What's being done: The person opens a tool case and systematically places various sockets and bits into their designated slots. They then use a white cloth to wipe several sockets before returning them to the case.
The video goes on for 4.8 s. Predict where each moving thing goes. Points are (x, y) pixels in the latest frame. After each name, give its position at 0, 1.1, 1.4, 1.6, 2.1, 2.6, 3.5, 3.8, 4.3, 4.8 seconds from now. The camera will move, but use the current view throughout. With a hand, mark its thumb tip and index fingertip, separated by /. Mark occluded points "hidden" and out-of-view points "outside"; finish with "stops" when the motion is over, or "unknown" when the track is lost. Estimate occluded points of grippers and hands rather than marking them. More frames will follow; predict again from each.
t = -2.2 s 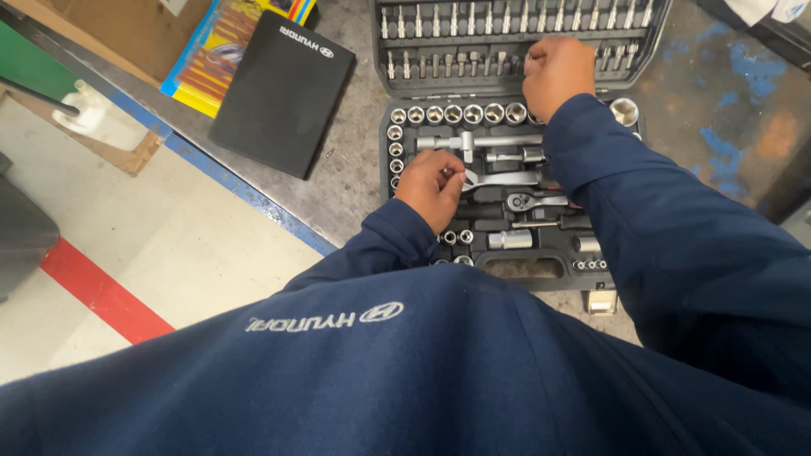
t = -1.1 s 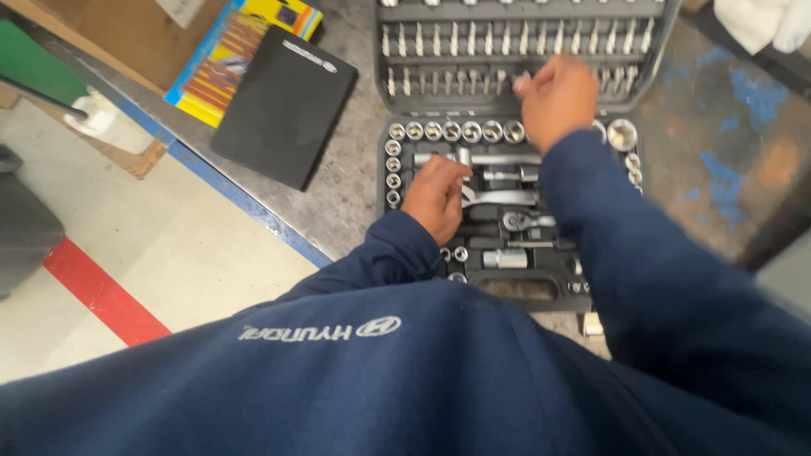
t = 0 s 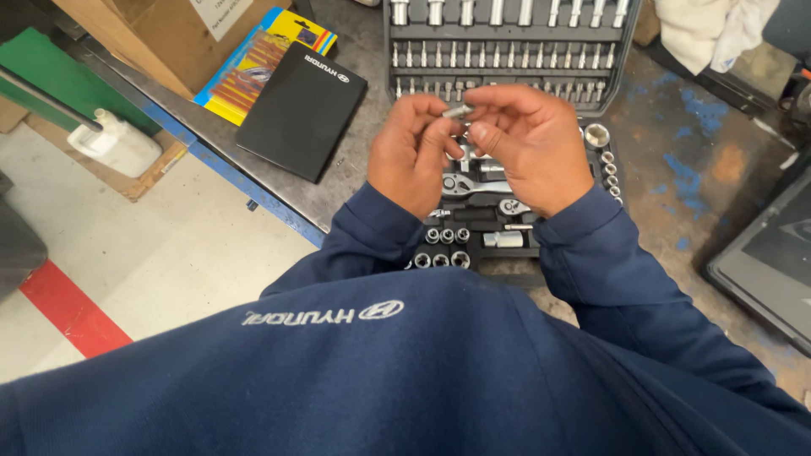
thick silver hex bit: (456, 111) (476, 115) (471, 107) (473, 111) (507, 71) (502, 71) stops
left hand: (444, 126)/(446, 114) (464, 134)/(467, 114) (460, 124)/(462, 111) (459, 129)/(457, 118) (485, 160)/(481, 145) (484, 159)/(479, 146) (478, 160)/(474, 148) (483, 158)/(481, 147) stops
right hand: (478, 129)/(471, 103) (494, 102)/(484, 97) (482, 115)/(476, 95) (484, 120)/(485, 102) (507, 78)/(507, 68) (504, 81)/(510, 68) (538, 80)/(536, 73) (531, 72)/(533, 66) (531, 89)/(526, 74) (523, 89)/(526, 81)

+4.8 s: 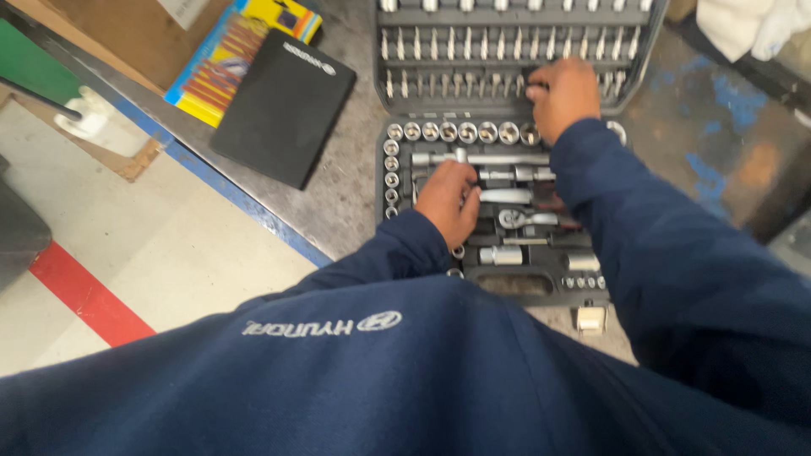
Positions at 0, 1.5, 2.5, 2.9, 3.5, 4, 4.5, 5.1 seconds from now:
silver screwdriver bit: (532, 85) (469, 172) (471, 174) (470, 177) (471, 174) (463, 180) (472, 168) (446, 211)
left hand: (476, 194)/(472, 182) (472, 184)/(469, 175) (465, 182)/(461, 180) (465, 181)/(461, 178) (467, 183)/(462, 181) (461, 181)/(458, 179) (453, 168)/(473, 188) (421, 225)/(439, 214)
right hand: (530, 96)/(534, 86) (482, 182)/(474, 172) (553, 86)/(547, 72) (540, 94)/(559, 66) (543, 96)/(560, 95) (535, 98)/(557, 97) (484, 172)/(471, 159) (472, 203)/(470, 192)

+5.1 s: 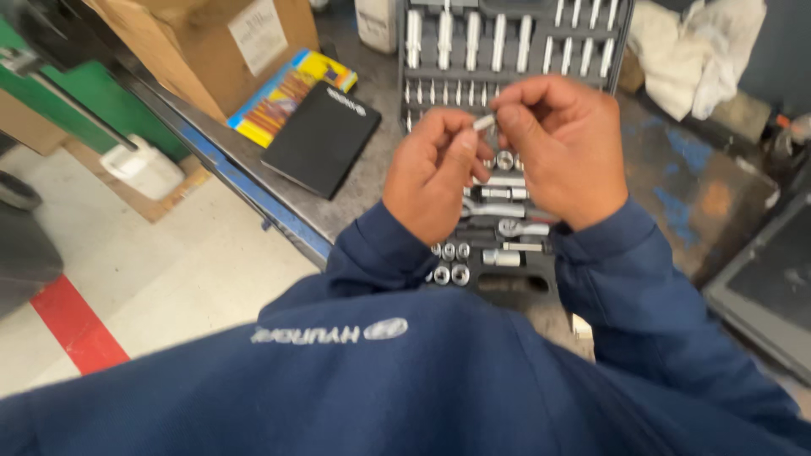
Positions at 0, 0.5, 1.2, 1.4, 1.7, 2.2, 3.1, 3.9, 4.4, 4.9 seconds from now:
silver screwdriver bit: (484, 123) (460, 204) (522, 136) (518, 116) (518, 124) (519, 120) (521, 125) (520, 121) (528, 118) (528, 118)
left hand: (467, 138)/(477, 135) (442, 209)/(436, 200) (477, 230)/(464, 200) (486, 237)/(473, 207) (488, 241)/(475, 214) (489, 239)/(475, 213) (488, 234)/(475, 210) stops
right hand: (502, 107)/(500, 106) (467, 216)/(462, 196) (520, 133)/(522, 125) (516, 121)/(516, 116) (516, 131)/(516, 124) (520, 135)/(517, 123) (518, 136)/(518, 123) (523, 133)/(520, 120) (520, 130)/(530, 129) (545, 136)/(544, 135)

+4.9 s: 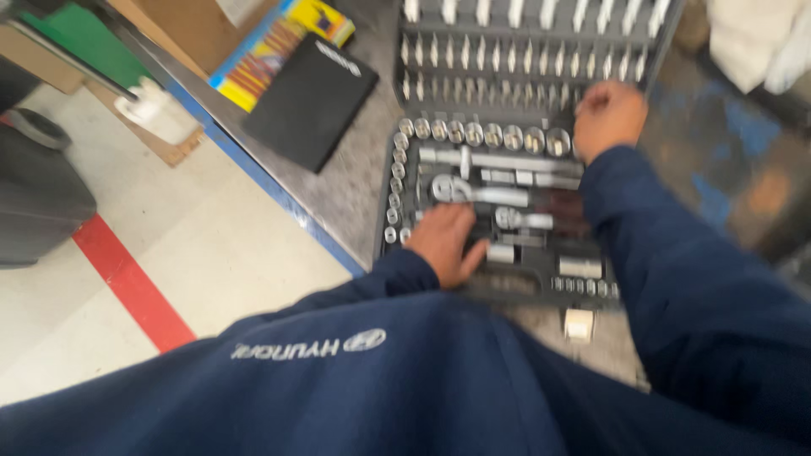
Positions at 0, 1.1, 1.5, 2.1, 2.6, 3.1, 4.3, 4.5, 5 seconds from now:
silver screwdriver bit: hidden hidden hidden hidden (591, 103) (607, 104) (573, 105) (568, 99) (568, 93)
right hand: (583, 111)/(581, 110) (573, 95)/(579, 93) (577, 108)/(581, 88) (583, 107)/(581, 93) (581, 108)/(586, 105) (608, 79)/(592, 82) (573, 98)/(578, 97) (569, 101)/(575, 92) (569, 101)/(583, 99)

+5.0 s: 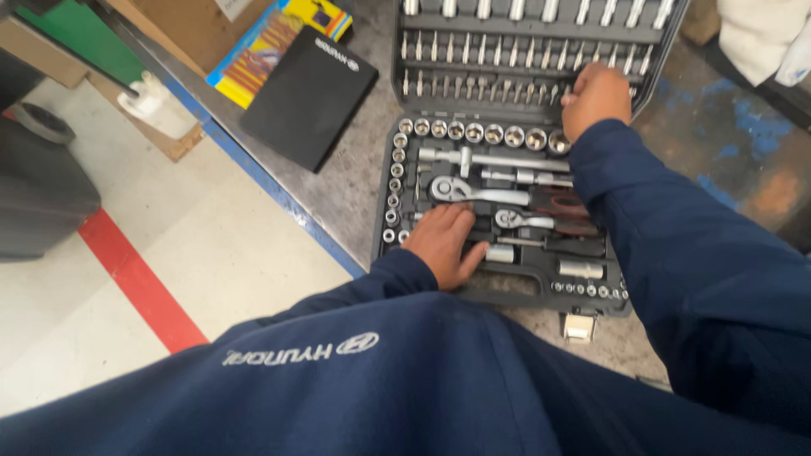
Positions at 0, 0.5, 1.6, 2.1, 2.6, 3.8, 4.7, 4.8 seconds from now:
silver screwdriver bit: hidden (610, 108) (580, 100) stops
right hand: (568, 102)/(583, 99) (606, 79)/(601, 77) (572, 110)/(592, 97) (577, 109)/(581, 100) (578, 104)/(586, 87) (615, 100)/(604, 96) (597, 122)/(592, 107) (590, 121)/(594, 113)

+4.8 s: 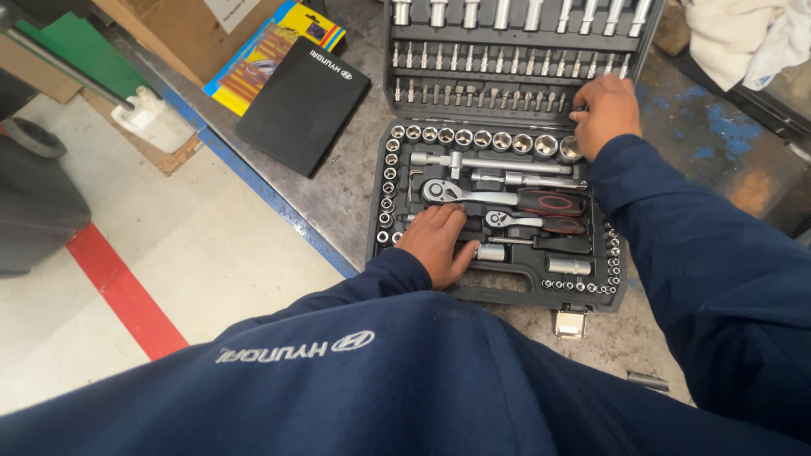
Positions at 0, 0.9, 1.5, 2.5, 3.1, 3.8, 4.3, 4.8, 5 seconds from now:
silver screwdriver bit: hidden hidden hidden (591, 98) (586, 96) (596, 91) (584, 98) (577, 93) (578, 110)
right hand: (578, 117)/(581, 109) (582, 96)/(599, 96) (595, 97)/(605, 97) (587, 108)/(592, 88) (583, 108)/(603, 92) (608, 83)/(606, 70) (579, 98)/(583, 90) (574, 108)/(586, 93) (574, 112)/(604, 92)

